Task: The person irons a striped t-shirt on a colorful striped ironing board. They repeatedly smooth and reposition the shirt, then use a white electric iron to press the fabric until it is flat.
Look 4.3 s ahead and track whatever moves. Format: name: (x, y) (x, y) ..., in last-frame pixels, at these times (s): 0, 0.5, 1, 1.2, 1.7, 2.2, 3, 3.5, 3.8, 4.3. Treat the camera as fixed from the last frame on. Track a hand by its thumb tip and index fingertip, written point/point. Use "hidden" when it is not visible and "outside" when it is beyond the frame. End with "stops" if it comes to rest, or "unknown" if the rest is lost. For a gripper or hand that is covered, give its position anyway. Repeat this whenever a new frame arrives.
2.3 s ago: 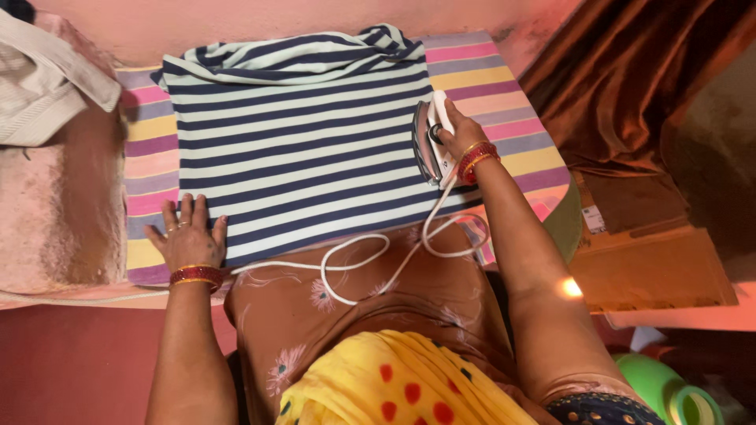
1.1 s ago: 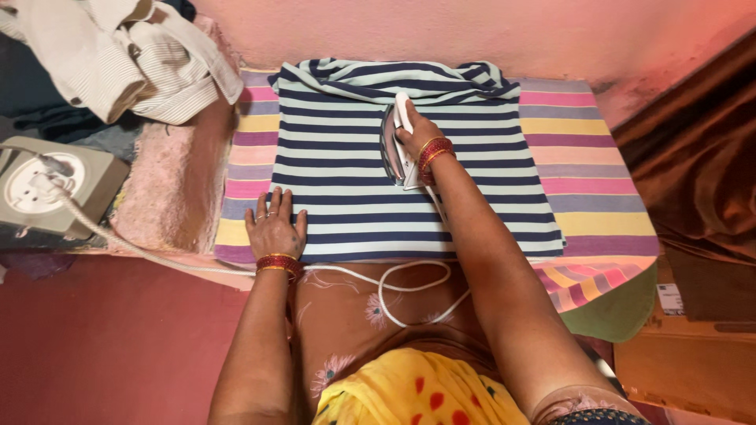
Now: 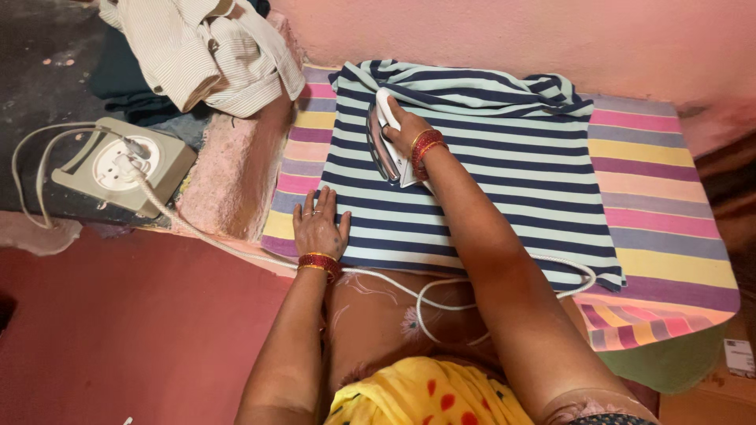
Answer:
white electric iron: (386, 139) (359, 135) (360, 151) (357, 167) (353, 192) (354, 206) (377, 226) (442, 181) (512, 194) (567, 228)
left hand: (347, 213)/(331, 191) (344, 211)/(329, 191) (323, 207)/(325, 194) (324, 201)/(323, 191) (305, 183)/(308, 178) (324, 227)/(317, 228) (341, 201)/(337, 175) (363, 217)/(349, 190) (362, 217)/(346, 190) (352, 216)/(336, 188)
right hand: (387, 131)/(389, 96) (359, 127)/(360, 91) (357, 143)/(357, 104) (356, 159)/(355, 120) (355, 187)/(349, 146) (356, 203)/(347, 161) (379, 221)/(382, 179) (445, 174)/(456, 140) (517, 186)/(536, 153) (578, 231)/(599, 193)

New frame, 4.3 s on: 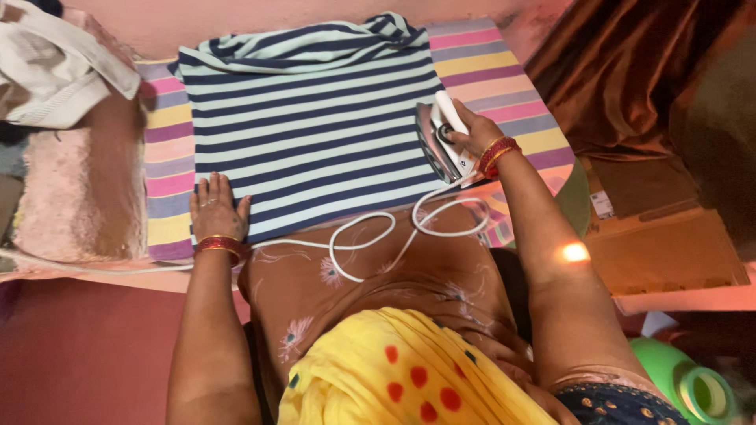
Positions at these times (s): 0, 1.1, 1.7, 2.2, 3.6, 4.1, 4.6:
white electric iron: (443, 139) (305, 197) (236, 220) (260, 212) (588, 108) (560, 101) (558, 106)
left hand: (247, 195)/(221, 174) (210, 218)/(205, 223) (196, 202)/(198, 209) (211, 179)/(208, 167) (252, 195)/(230, 173) (249, 199)/(227, 177) (233, 196)/(219, 179)
right hand: (451, 138)/(457, 100) (331, 185)/(309, 161) (275, 202)/(247, 181) (289, 199)/(271, 173) (580, 132)/(597, 118) (539, 137)/(557, 120) (532, 144)/(547, 144)

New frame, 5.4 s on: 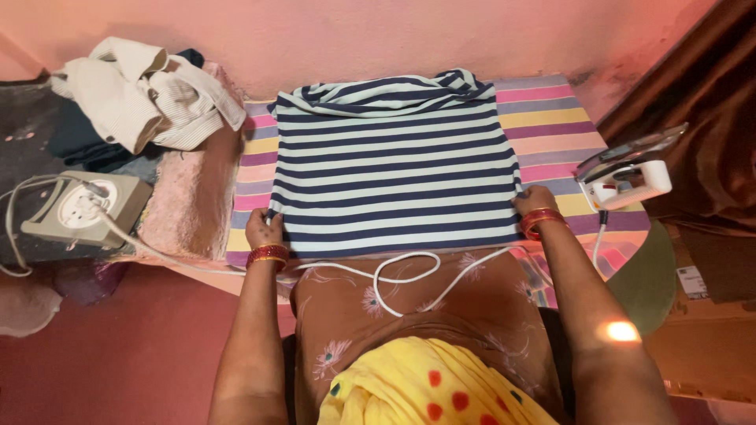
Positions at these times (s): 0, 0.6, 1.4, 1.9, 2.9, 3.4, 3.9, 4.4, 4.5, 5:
navy and white striped t-shirt: (392, 168) (409, 190) (416, 271) (404, 229) (406, 233) (406, 203) (403, 192) (395, 188) (394, 190) (399, 169)
left hand: (280, 214)/(272, 212) (217, 218)/(202, 203) (230, 392)/(245, 382) (273, 249)/(258, 237) (270, 255)/(270, 252) (286, 189)/(274, 181) (300, 140)/(290, 132) (313, 140)/(311, 126) (317, 144)/(315, 129) (315, 118)/(314, 113)
right hand: (512, 198)/(524, 198) (624, 179)/(620, 173) (609, 352)/(610, 335) (524, 208)/(536, 206) (539, 242)/(535, 239) (508, 174)/(512, 171) (507, 130)/(506, 131) (470, 108)/(468, 106) (450, 118)/(453, 107) (473, 100)/(477, 96)

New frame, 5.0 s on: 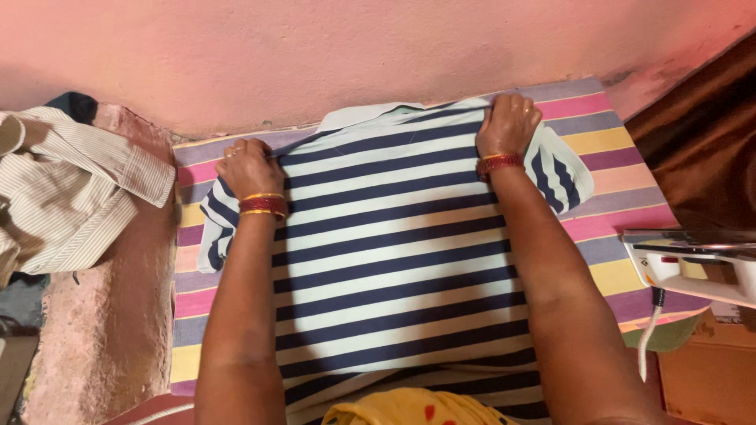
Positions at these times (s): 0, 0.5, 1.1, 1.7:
navy and white striped t-shirt: (396, 260) (397, 266) (400, 276) (407, 300)
left hand: (270, 161)/(267, 155) (365, 182)/(355, 151) (287, 193)/(271, 165) (230, 262)/(205, 260)
right hand: (487, 113)/(493, 108) (390, 172)/(392, 137) (463, 169)/(476, 135) (458, 257)/(471, 219)

